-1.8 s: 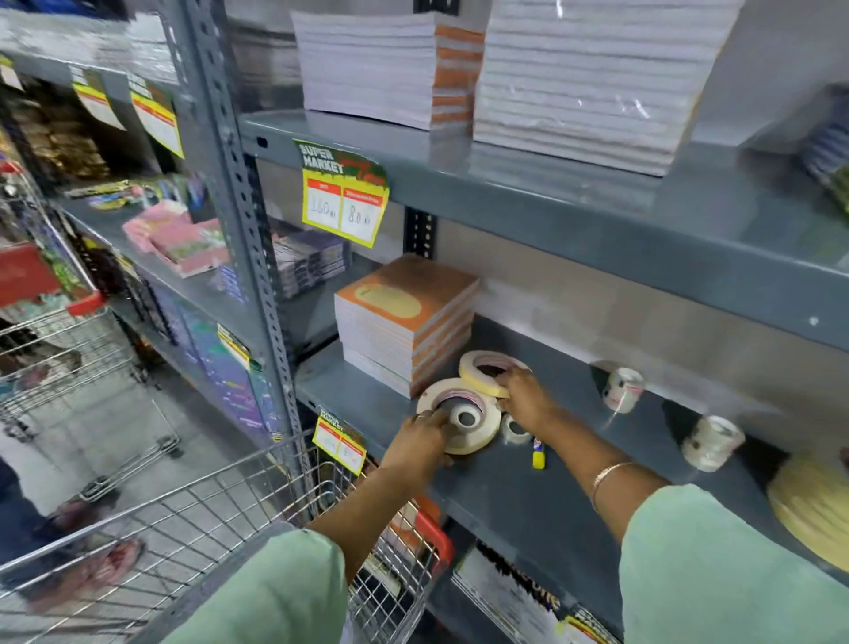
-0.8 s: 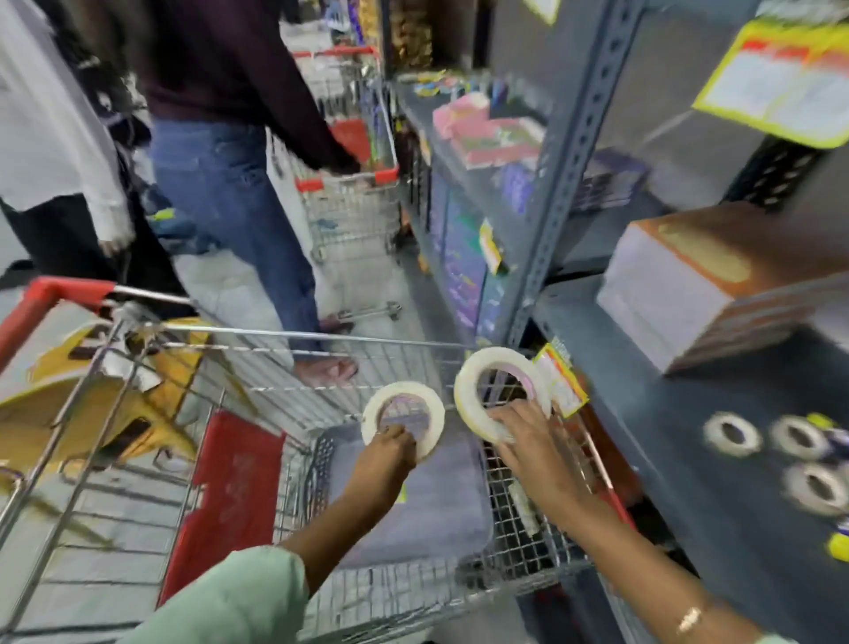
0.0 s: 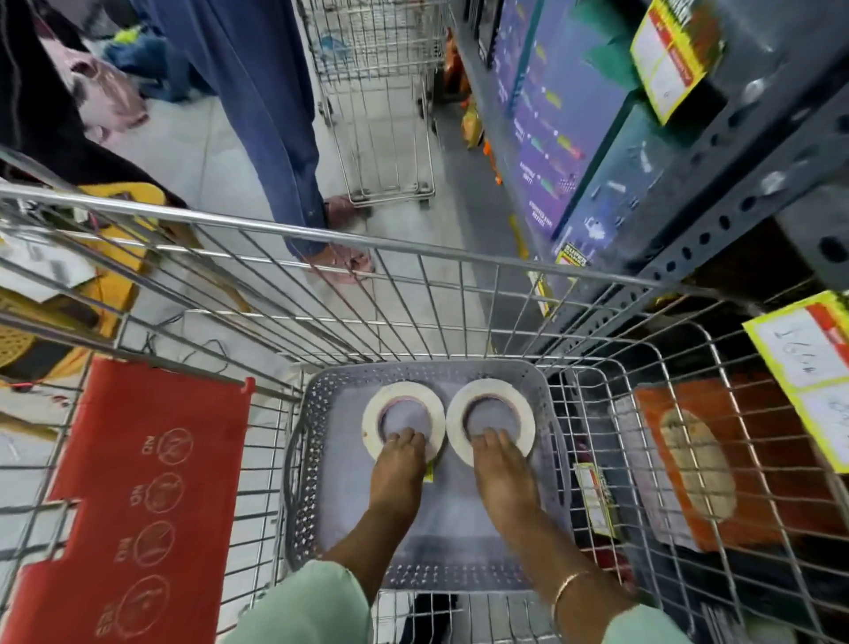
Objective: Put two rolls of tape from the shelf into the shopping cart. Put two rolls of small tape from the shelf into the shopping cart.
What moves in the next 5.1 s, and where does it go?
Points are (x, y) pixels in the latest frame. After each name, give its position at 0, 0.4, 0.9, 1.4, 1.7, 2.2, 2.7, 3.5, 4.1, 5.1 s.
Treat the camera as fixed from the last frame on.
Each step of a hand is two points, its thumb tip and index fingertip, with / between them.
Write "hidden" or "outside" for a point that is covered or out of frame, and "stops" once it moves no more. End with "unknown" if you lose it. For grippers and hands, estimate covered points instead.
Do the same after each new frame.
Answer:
left hand: (408, 457)/(417, 448) (508, 418)/(508, 375) outside outside outside outside outside outside outside (463, 526)/(466, 490)
right hand: (494, 467)/(481, 445) (554, 389)/(549, 345) outside outside outside outside outside outside outside (508, 514)/(514, 499)

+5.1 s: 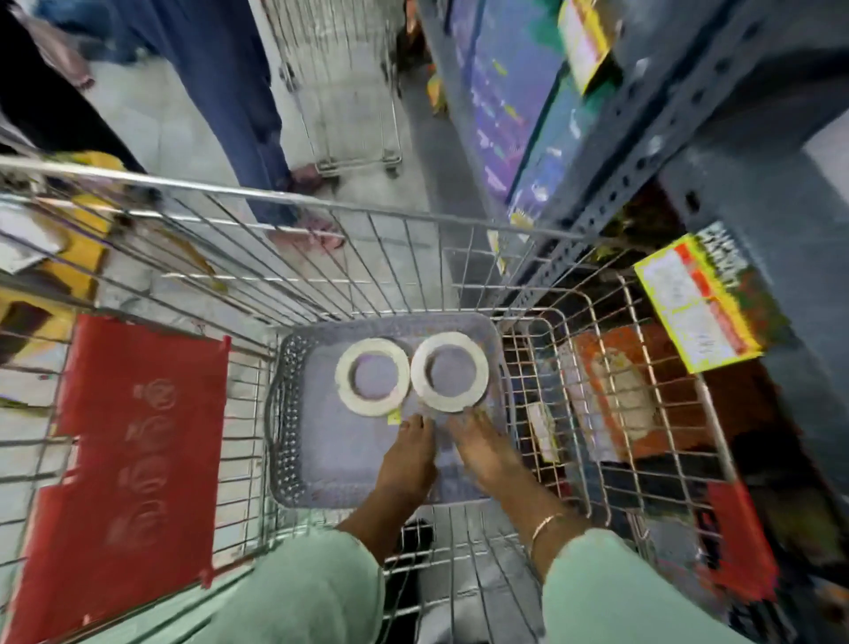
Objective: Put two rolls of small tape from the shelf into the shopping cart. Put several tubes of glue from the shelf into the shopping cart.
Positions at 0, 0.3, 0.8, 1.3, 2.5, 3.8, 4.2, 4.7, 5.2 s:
blue glue stick with yellow cap: outside outside outside outside hidden (325, 445) hidden hidden hidden
blue glue stick with yellow cap: outside outside outside outside outside (343, 461) hidden hidden hidden
blue glue stick with yellow cap: outside outside outside outside outside outside outside outside (814, 578)
left hand: (426, 456)/(429, 428) (432, 461)/(431, 430) (635, 412)/(600, 367) outside outside (313, 439)/(305, 418) (405, 344)/(393, 334) outside outside
right hand: (467, 447)/(473, 436) (467, 444)/(449, 419) outside/(815, 360) outside outside (350, 437)/(358, 439) (453, 367)/(456, 370) outside outside

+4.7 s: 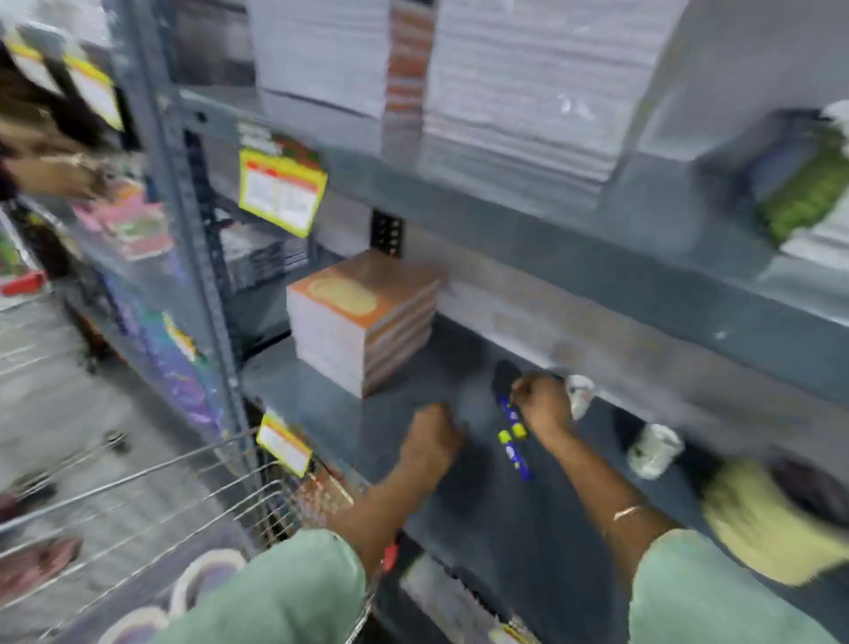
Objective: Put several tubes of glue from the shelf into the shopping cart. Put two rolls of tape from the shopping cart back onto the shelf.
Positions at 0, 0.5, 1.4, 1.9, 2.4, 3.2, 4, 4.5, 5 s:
large cream masking tape roll: (134, 629) (134, 629) (134, 629) (134, 629) outside outside (478, 440) (622, 538) (612, 540)
large cream masking tape roll: (208, 582) (208, 582) (208, 582) (208, 582) (205, 581) (192, 569) (580, 463) (756, 624) (659, 515)
blue glue stick with yellow cap: (511, 416) (518, 421) (134, 637) outside outside stops
blue glue stick with yellow cap: (515, 454) (386, 530) outside outside outside stops
left hand: (460, 423)/(456, 430) (505, 440)/(496, 434) outside outside outside outside (479, 470)/(480, 437) (621, 577)/(633, 537) (573, 503)/(544, 451)
right hand: (520, 389)/(514, 391) (514, 410)/(507, 404) outside outside (199, 611)/(193, 593) (190, 603)/(181, 585) (561, 526)/(564, 509) (696, 631)/(724, 590) (626, 537)/(640, 506)

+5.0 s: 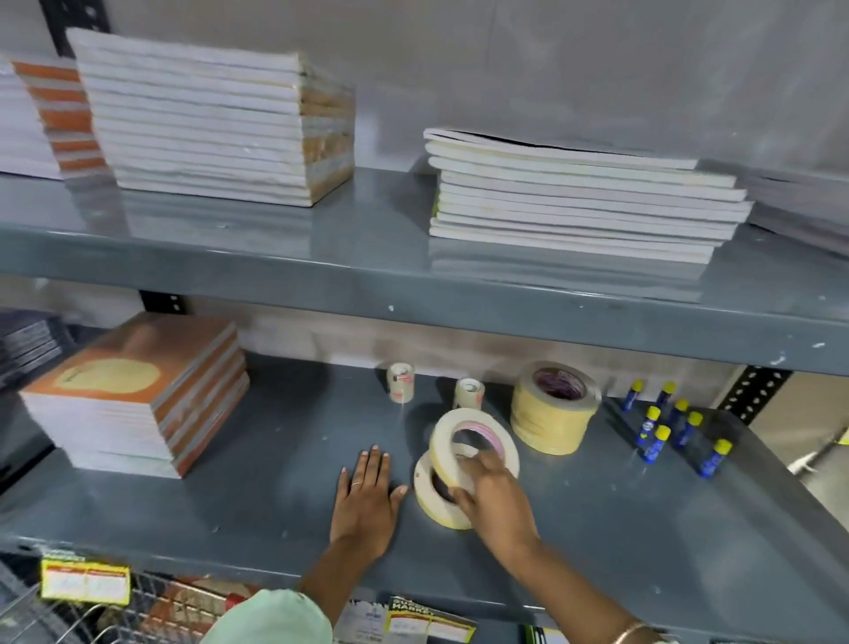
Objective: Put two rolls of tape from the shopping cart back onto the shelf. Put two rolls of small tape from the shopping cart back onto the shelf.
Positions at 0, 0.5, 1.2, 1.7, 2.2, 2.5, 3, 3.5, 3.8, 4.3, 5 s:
large cream masking tape roll: (448, 489) (451, 485) (557, 383) (554, 387) hidden hidden hidden hidden hidden (562, 378) (562, 378)
large cream masking tape roll: (474, 450) (457, 470) (560, 368) (557, 371) hidden hidden hidden hidden hidden (564, 366) (564, 366)
small clear tape roll: outside outside outside outside outside outside hidden hidden hidden (310, 494) (380, 474)
small clear tape roll: outside outside outside outside outside outside outside outside outside (377, 439) (421, 446)
left hand: (409, 476)/(383, 443) (400, 479)/(384, 444) (399, 481)/(384, 447) (399, 481)/(383, 446) (134, 600)/(130, 589) outside outside outside outside (315, 507)/(311, 472) (359, 469)/(333, 443)
right hand: (456, 480)/(460, 450) (440, 514)/(443, 476) (536, 395)/(548, 367) (525, 388)/(545, 354) (227, 462)/(224, 461) outside outside outside outside (385, 444)/(382, 421) (433, 456)/(423, 446)

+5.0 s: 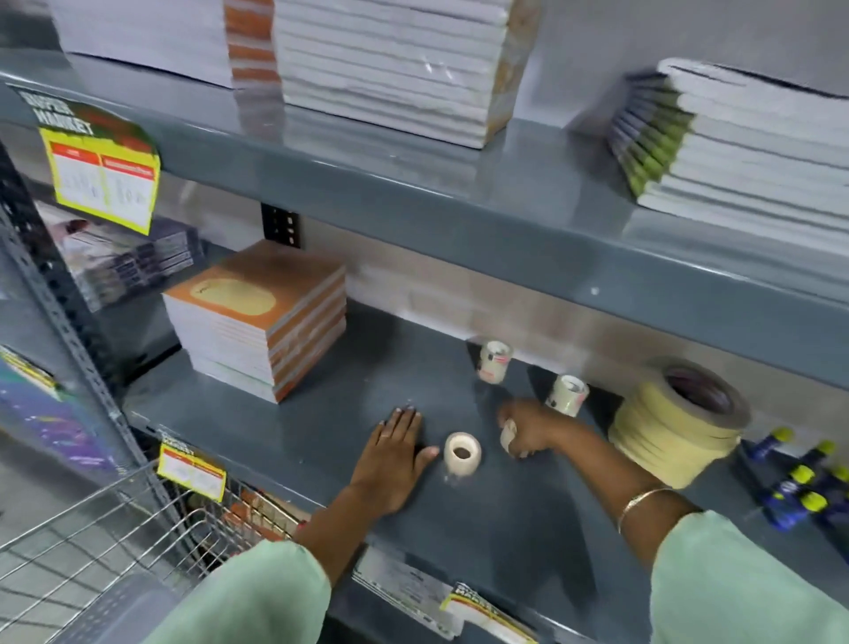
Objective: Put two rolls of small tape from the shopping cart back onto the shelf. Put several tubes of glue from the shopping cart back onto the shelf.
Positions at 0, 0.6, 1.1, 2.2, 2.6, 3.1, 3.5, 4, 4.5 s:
small clear tape roll: (462, 453) (462, 453) (462, 453) (542, 366) (571, 377) (570, 379) (578, 380) stops
small clear tape roll: (509, 436) (489, 344) (491, 348) (501, 341) stops
left hand: (443, 443)/(418, 407) (428, 447)/(417, 406) (429, 445)/(418, 405) (429, 453)/(420, 405) (428, 451)/(418, 404) (433, 450)/(420, 404) (430, 448)/(420, 408) (116, 568)/(123, 555) outside
right hand: (521, 450)/(510, 436) (489, 351)/(486, 332) (489, 359)/(490, 337) (544, 385)/(536, 354) (576, 396)/(563, 371) (567, 397)/(559, 370) (525, 358)/(531, 317) (157, 409)/(148, 403) outside

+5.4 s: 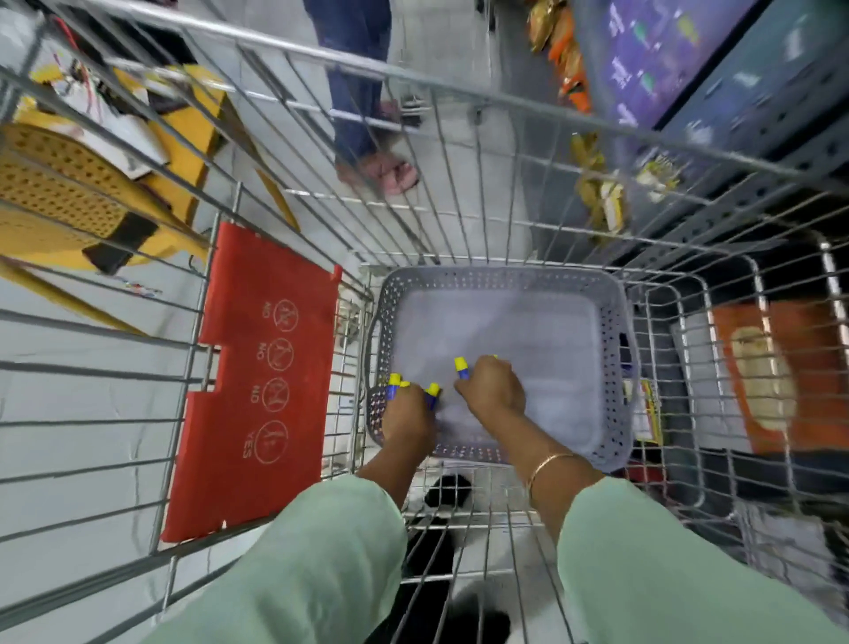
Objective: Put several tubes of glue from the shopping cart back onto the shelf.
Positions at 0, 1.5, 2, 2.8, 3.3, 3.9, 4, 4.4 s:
blue glue stick with yellow cap: (393, 386) hidden hidden hidden hidden (394, 409) (400, 400) (418, 374)
blue glue stick with yellow cap: (405, 388) hidden hidden hidden hidden (404, 406) (405, 410) hidden

